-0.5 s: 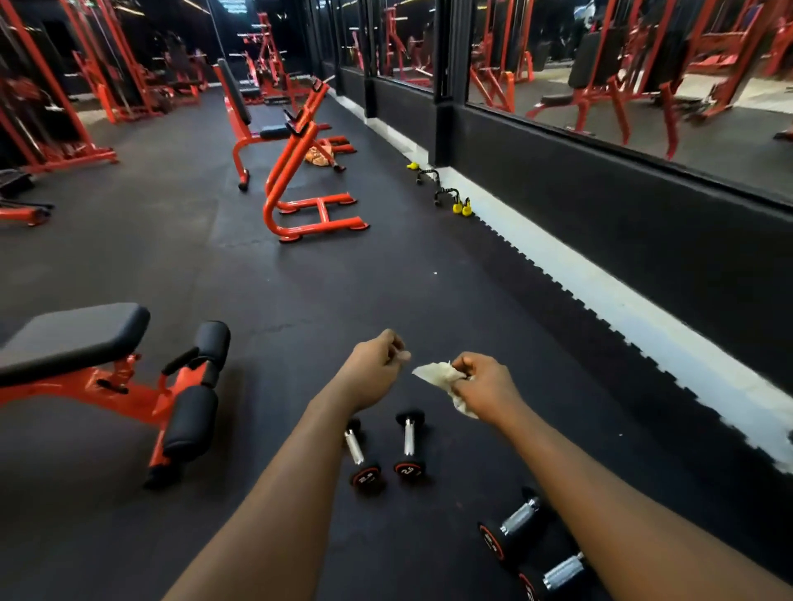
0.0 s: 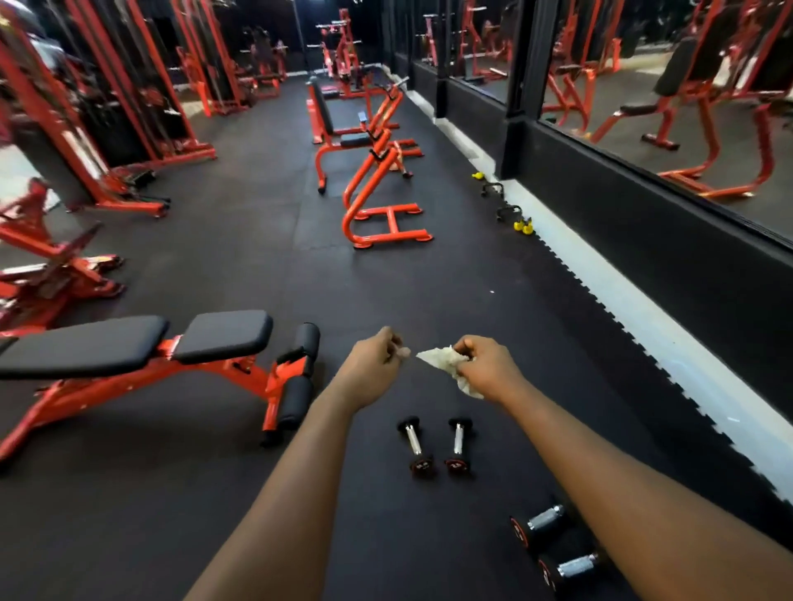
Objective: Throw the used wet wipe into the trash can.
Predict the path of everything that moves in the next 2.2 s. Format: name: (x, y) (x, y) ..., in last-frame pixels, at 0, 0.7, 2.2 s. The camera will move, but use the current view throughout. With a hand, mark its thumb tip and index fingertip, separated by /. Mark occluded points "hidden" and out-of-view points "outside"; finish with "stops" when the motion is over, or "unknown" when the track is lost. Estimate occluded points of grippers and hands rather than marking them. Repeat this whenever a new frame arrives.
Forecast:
crumpled white wet wipe: (451, 366) (236, 555) outside
left hand: (404, 347)/(399, 351) outside outside
right hand: (462, 369)/(452, 365) (256, 543)/(236, 549) outside

